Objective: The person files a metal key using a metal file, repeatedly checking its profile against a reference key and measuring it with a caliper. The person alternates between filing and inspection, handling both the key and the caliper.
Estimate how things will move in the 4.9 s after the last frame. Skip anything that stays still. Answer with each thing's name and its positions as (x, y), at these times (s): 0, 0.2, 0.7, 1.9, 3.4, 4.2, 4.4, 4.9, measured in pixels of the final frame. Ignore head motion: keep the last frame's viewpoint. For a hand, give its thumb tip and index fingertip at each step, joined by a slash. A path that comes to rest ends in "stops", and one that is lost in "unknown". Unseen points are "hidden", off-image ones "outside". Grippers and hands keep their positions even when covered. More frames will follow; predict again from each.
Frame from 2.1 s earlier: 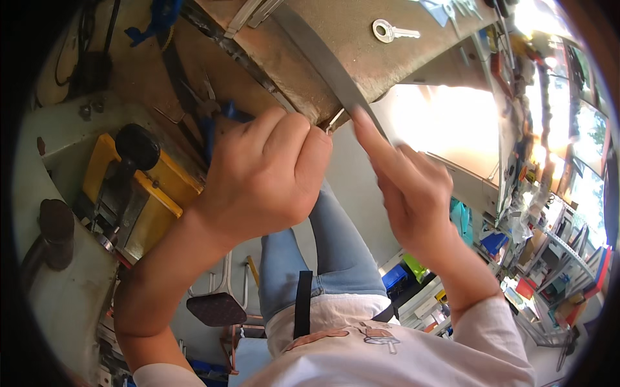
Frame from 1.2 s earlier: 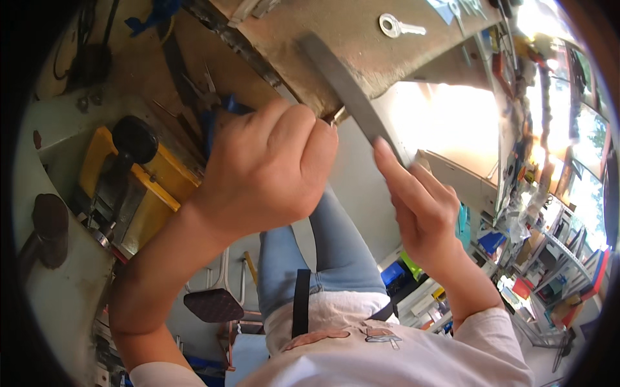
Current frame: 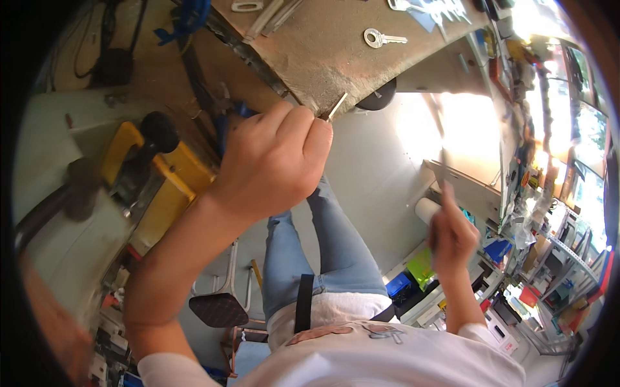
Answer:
flat metal file with black handle: (442, 160) (456, 202) (522, 205) (460, 93) (462, 123) (456, 151) (440, 139) (369, 122)
silver round-headed key: (333, 111) (399, 158) (485, 239) hidden (393, 36) stops
silver round-headed key: hidden hidden hidden hidden (411, 76) (430, 186) (399, 192) (326, 118)
left hand: (308, 137)/(298, 151) (364, 176)/(357, 186) (500, 250)/(480, 237) (384, 76)/(368, 72) (419, 95)/(396, 72) (430, 198)/(414, 185) (406, 204)/(393, 185) (323, 124)/(310, 124)
right hand: (442, 210)/(443, 179) (462, 221)/(460, 162) (514, 221)/(505, 188) (450, 131)/(438, 117) (452, 150)/(439, 138) (443, 166)/(417, 130) (418, 167)/(400, 133) (386, 178)/(384, 135)

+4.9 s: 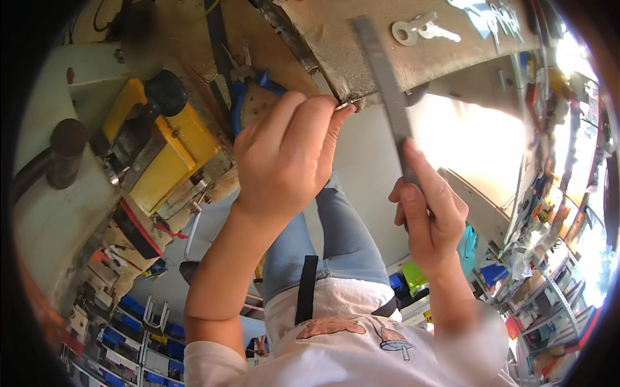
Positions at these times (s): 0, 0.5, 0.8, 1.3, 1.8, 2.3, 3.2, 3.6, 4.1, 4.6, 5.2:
flat metal file with black handle: (396, 116) (398, 111) (374, 53) (398, 94) (373, 43) (410, 117) (402, 93) (368, 36) (407, 108) (393, 85) (336, 104)
silver round-headed key: (349, 103) (376, 104) (379, 100) (384, 93) (384, 96) (385, 99) (383, 99) (383, 100) (383, 101) (380, 103) (314, 110)
left hand: (344, 109)/(330, 107) (350, 109)/(349, 104) (355, 109)/(347, 114) (359, 114)/(342, 125) (356, 111)/(344, 118) (354, 113)/(341, 119) (353, 114)/(340, 121) (350, 101)/(336, 111) (350, 115)/(337, 123) (348, 116)/(340, 121) (317, 121)/(302, 120)
right hand: (403, 182)/(411, 135) (410, 190)/(398, 143) (407, 149)/(386, 90) (413, 172)/(396, 117) (406, 155)/(391, 90) (413, 180)/(408, 128) (409, 168)/(401, 115) (400, 146)/(383, 86) (407, 192)/(404, 139) (410, 172)/(397, 113) (371, 173)/(357, 127)

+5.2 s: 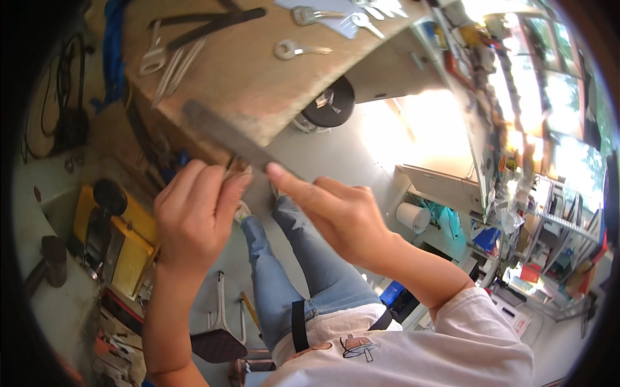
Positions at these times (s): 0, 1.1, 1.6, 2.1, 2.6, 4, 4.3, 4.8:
flat metal file with black handle: (254, 155) (331, 191) (291, 140) (283, 168) (397, 105) (263, 116) (266, 112) (278, 123)
silver round-headed key: (233, 168) (296, 178) (274, 174) (274, 182) hidden (261, 151) stops
left hand: (239, 176)/(226, 180) (296, 180)/(293, 183) (275, 173)/(276, 178) (275, 184)/(275, 187) (289, 224)/(284, 216) (248, 165)/(242, 162) (244, 165)/(239, 162) (241, 169)/(237, 164)
right hand: (308, 204)/(275, 169) (325, 189)/(325, 192) (287, 147)/(291, 148) (285, 174)/(287, 172) (370, 131)/(369, 122) (317, 180)/(274, 138) (317, 183)/(276, 139) (327, 182)/(281, 143)

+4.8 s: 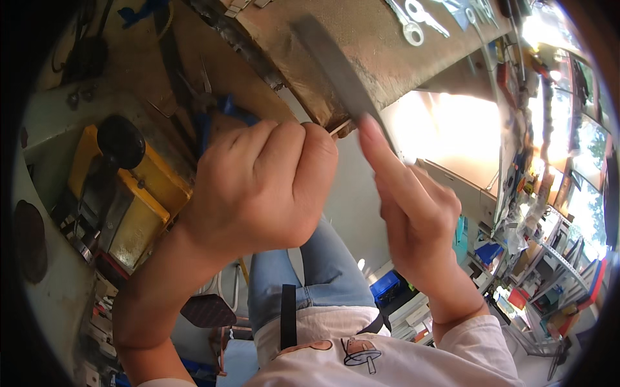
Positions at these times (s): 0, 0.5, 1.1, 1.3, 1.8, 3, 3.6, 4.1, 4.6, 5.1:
flat metal file with black handle: (356, 99) (362, 134) (345, 97) (341, 99) (345, 111) (340, 90) (316, 74) (374, 135) (381, 144) (366, 162)
silver round-headed key: (338, 129) (333, 132) (317, 123) (316, 121) (328, 123) hidden hidden (339, 133) (338, 127) (334, 143)
left hand: (305, 145)/(302, 139) (302, 145)/(298, 146) (321, 140)/(309, 128) (315, 143)/(308, 140) (317, 135)/(305, 137) (307, 146)/(295, 151) (303, 157)/(296, 161) (300, 156)/(290, 161) (303, 146)/(291, 160) (297, 168)/(288, 175)
right hand: (394, 178)/(360, 124) (384, 195)/(360, 142) (378, 170)/(353, 126) (375, 168)/(354, 125) (377, 184)/(356, 139) (392, 190)/(354, 133) (387, 179)/(344, 119) (395, 210)/(373, 160) (386, 216)/(381, 170) (388, 223)/(362, 184)

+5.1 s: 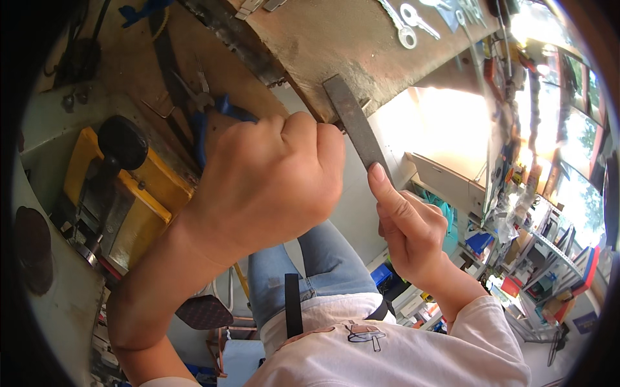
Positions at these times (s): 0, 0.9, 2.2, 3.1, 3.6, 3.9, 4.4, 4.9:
flat metal file with black handle: (368, 150) (335, 98) (316, 80) (378, 125) (323, 106) (521, 267) (583, 264) (590, 165)
silver round-headed key: (343, 131) (335, 132) (327, 131) (339, 124) (328, 137) (494, 321) (560, 288) (586, 191)
left hand: (308, 155)/(301, 161) (301, 148)/(293, 153) (299, 142)/(290, 161) (294, 157)/(287, 169) (295, 156)/(286, 167) (481, 346)/(452, 344) (543, 294)/(540, 310) (590, 203)/(584, 207)
right hand: (389, 207)/(367, 169) (368, 172)/(337, 119) (373, 157)/(338, 114) (399, 186)/(379, 147) (363, 178)/(330, 128) (498, 286)/(523, 235) (577, 294)/(579, 255) (592, 176)/(585, 139)

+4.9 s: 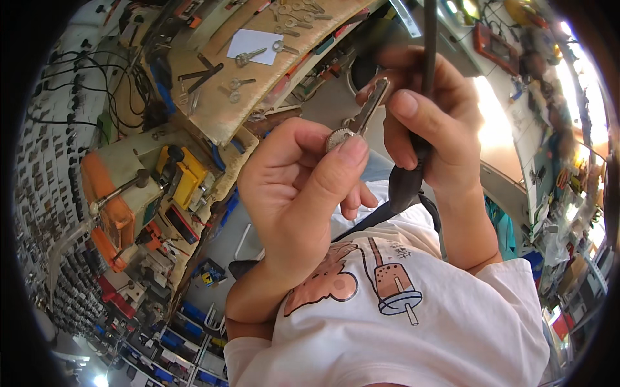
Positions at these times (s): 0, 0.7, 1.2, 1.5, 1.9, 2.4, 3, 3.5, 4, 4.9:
flat metal file with black handle: (428, 73) (379, 48) (271, 113) (265, 139) (247, 139) (256, 135) (259, 138) (242, 123) (261, 138) (265, 132)
silver round-headed key: (359, 120) (338, 80) (245, 165) (232, 144) stops
left hand: (337, 133)/(348, 144) (332, 85)/(337, 107) (244, 171)/(237, 161) (228, 149)/(223, 147) (233, 150)/(225, 146) (234, 151)/(241, 155) (227, 141)/(230, 162) (225, 145)/(225, 164) stops
right hand: (388, 90)/(368, 50) (357, 56)/(341, 40) (254, 159)/(256, 144) (263, 160)/(266, 125) (258, 165)/(246, 138) (267, 166)/(254, 140) (274, 169)/(249, 142) (266, 154)/(243, 131) (274, 166)/(250, 141) (277, 161)/(256, 133)

